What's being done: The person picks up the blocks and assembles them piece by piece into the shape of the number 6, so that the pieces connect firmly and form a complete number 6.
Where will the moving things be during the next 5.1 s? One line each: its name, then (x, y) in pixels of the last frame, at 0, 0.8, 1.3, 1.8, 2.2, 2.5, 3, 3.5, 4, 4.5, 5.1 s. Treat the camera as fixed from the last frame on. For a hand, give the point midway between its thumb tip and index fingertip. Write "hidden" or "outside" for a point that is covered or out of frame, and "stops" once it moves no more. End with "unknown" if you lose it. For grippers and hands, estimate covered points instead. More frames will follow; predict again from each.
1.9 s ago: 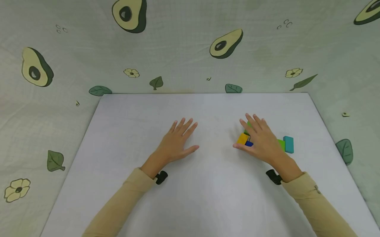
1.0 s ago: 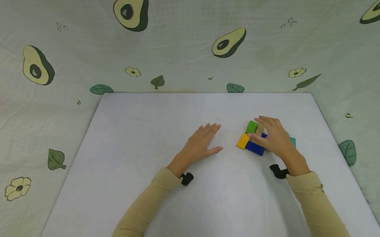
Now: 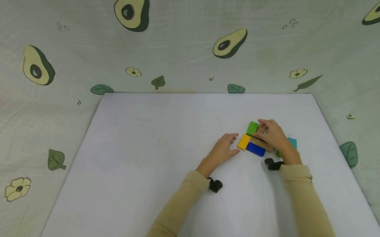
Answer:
yellow block: (244, 142) (244, 142) (245, 142) (242, 139) (236, 138) (228, 137) (215, 133) (202, 131) (192, 130) (185, 128) (183, 126)
green block: (252, 128) (252, 129) (252, 129) (254, 127) (252, 125) (245, 123) (234, 123) (222, 121) (211, 119) (203, 117) (197, 112)
left hand: (242, 144) (246, 146) (245, 148) (243, 146) (236, 145) (227, 144) (214, 140) (200, 137) (190, 136) (183, 133) (181, 132)
right hand: (259, 127) (257, 129) (257, 130) (258, 129) (257, 127) (250, 125) (239, 124) (227, 123) (214, 121) (206, 118) (199, 112)

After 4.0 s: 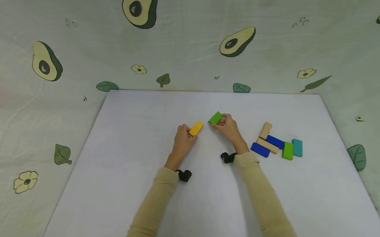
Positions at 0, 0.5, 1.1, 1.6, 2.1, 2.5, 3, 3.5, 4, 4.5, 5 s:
yellow block: (196, 128) (190, 126) (187, 124) stops
green block: (216, 118) (208, 116) (201, 111) (197, 111) stops
left hand: (194, 134) (188, 132) (185, 130) (185, 128) (185, 127) (185, 126) stops
right hand: (219, 120) (211, 117) (203, 111) (202, 110) (201, 110) (201, 109) (201, 109) (202, 107) (219, 117) (252, 141) (272, 155)

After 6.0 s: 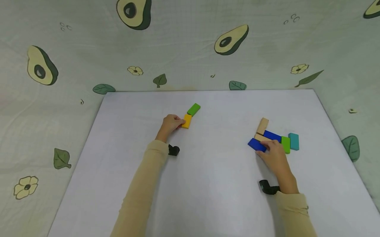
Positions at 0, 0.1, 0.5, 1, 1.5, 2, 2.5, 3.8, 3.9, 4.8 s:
blue block: (257, 145) (257, 146) (255, 147) (246, 151) (240, 150) (222, 147) (205, 146) (185, 139) (185, 138) (184, 136)
right hand: (263, 148) (263, 149) (262, 150) (252, 152) (245, 153) (225, 150) (207, 149) (189, 141) (188, 140) (187, 137)

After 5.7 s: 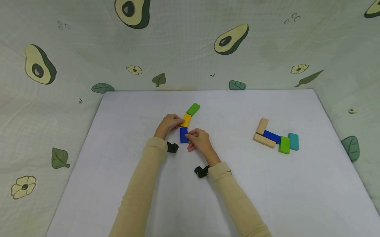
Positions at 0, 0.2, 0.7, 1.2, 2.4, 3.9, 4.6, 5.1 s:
long plain wooden block: (264, 140) (264, 140) (264, 140) (264, 140) (264, 140) (258, 144) (238, 147) (224, 150)
right hand: (187, 136) (188, 136) (207, 140) (237, 138) (268, 141) (260, 144) (241, 149) (227, 152)

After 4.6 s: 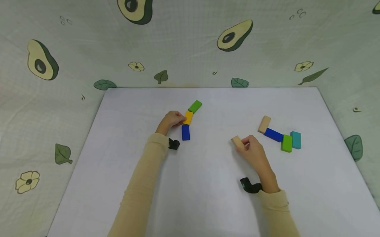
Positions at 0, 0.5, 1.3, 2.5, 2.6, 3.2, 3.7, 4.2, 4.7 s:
long plain wooden block: (240, 145) (226, 148) (206, 151) (193, 150) (193, 151) (191, 151) stops
right hand: (242, 147) (228, 150) (207, 154) (195, 151) (194, 151) (192, 150) stops

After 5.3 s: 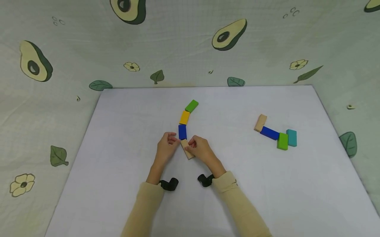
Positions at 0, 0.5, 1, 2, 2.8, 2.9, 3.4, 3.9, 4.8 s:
left hand: (178, 138) (182, 148) stops
right hand: (188, 148) (188, 147) (189, 147) (199, 145) (253, 138) (261, 137) (294, 137) (301, 137) (298, 135)

